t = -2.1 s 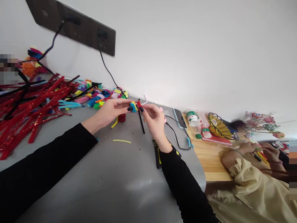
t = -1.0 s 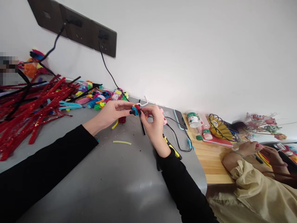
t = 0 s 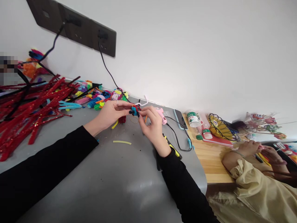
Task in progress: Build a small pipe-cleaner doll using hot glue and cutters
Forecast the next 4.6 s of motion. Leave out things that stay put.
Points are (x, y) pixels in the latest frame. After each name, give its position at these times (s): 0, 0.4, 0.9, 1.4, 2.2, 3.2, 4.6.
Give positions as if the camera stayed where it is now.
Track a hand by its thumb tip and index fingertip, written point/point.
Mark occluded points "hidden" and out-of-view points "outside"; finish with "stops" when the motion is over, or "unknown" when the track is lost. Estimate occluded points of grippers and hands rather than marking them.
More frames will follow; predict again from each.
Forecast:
right hand: (141, 114)/(138, 117) (141, 114)/(137, 108) (134, 117)/(133, 107) (134, 116)/(135, 103) (136, 114)/(136, 107) (138, 113)/(135, 108) (139, 113)/(136, 111)

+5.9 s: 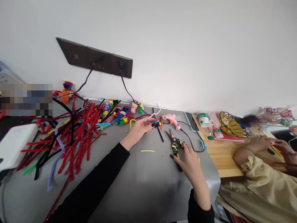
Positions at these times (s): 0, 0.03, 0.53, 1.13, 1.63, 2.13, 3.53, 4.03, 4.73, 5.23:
black and yellow cutters: (175, 146) (175, 146) (185, 151) (173, 150) (160, 145) (161, 144) (162, 146) (167, 146) (164, 146) (165, 146)
left hand: (158, 125)/(157, 121) (157, 125)/(157, 122) (156, 123)/(155, 122) (162, 116)/(158, 122) (156, 115)/(153, 123) (157, 117)/(154, 122) (157, 117)/(154, 123) (158, 117)/(154, 123) (158, 119)/(156, 125) (160, 120)/(155, 125)
right hand: (175, 154)/(182, 144) (176, 154)/(182, 143) (183, 158)/(187, 151) (165, 152)/(170, 152) (155, 153)/(160, 149) (156, 152)/(162, 150) (157, 153)/(161, 151) (162, 153)/(165, 149) (160, 153)/(164, 152) (161, 153)/(164, 153)

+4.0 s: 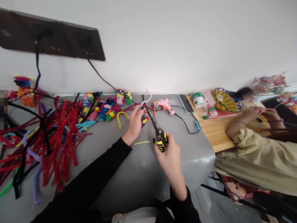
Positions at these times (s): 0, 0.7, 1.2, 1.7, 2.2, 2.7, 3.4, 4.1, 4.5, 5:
small multicolored pipe-cleaner doll: (144, 118) (145, 120) (146, 120) (146, 120) (145, 120) (145, 119) (145, 119) (145, 118) (147, 115) (155, 114)
left hand: (147, 106)/(144, 113) (148, 109)/(147, 115) (150, 109)/(146, 115) (148, 108)/(146, 114) (147, 109)/(145, 114) (146, 108)/(145, 114) (147, 107)/(144, 114) (147, 107)/(145, 114) (147, 108)/(148, 111) (155, 112)/(153, 111)

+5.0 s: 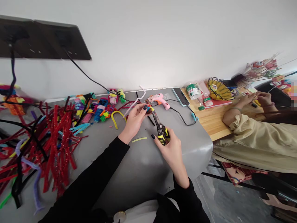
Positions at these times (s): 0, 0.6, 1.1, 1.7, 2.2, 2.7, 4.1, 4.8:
small multicolored pipe-cleaner doll: (149, 109) (150, 111) (150, 112) (149, 112) (151, 124) (147, 141) (160, 154) (136, 171)
black and yellow cutters: (161, 131) (161, 132) (161, 132) (161, 132) (163, 143) (160, 157) (169, 166) (155, 177)
left hand: (148, 107)/(147, 106) (150, 108)/(149, 109) (151, 109)/(148, 110) (152, 109)/(148, 111) (154, 122)/(149, 123) (149, 140)/(142, 137) (164, 154)/(154, 151) (138, 173)/(132, 166)
right hand: (155, 136)/(161, 129) (155, 135)/(160, 130) (158, 137)/(162, 134) (159, 138)/(160, 134) (158, 147)/(157, 144) (155, 164)/(156, 160) (168, 174)/(167, 168) (157, 183)/(163, 191)

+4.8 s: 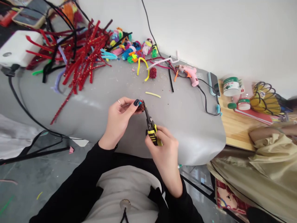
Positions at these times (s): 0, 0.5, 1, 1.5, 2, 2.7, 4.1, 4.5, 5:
small multicolored pipe-cleaner doll: (140, 105) (144, 111) (141, 111) (146, 108) (142, 103) (139, 104) (142, 107) stops
black and yellow cutters: (152, 129) (155, 131) (160, 132) (171, 128) (155, 133) (153, 133) (158, 132) (157, 133) (155, 131)
left hand: (143, 102)/(137, 104) (149, 107)/(142, 108) (143, 106)/(138, 108) (147, 103)/(142, 106) (143, 99)/(139, 101) (140, 101)/(136, 101) (143, 102)/(138, 104) stops
right hand: (151, 135)/(153, 144) (155, 137)/(155, 144) (161, 145)/(159, 142) (160, 147)/(164, 136) (154, 153)/(159, 129) (154, 150)/(158, 130) (158, 148)/(162, 130) (159, 149)/(164, 129) (161, 147)/(164, 128)

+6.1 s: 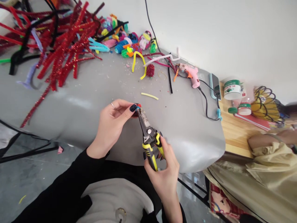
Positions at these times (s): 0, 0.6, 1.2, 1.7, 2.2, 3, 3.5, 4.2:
left hand: (138, 106)/(134, 107) (138, 108)/(134, 109) (139, 108)/(134, 109) (136, 108)/(131, 108) (135, 107)/(129, 108) (137, 109)/(131, 110) (131, 103)/(127, 105) (131, 105)/(127, 106)
right hand: (151, 156)/(159, 135) (154, 155)/(159, 135) (153, 155)/(162, 134) (155, 157)/(160, 134) (157, 157)/(162, 135) (162, 157)/(164, 137) (157, 156)/(164, 134) (155, 156)/(159, 136)

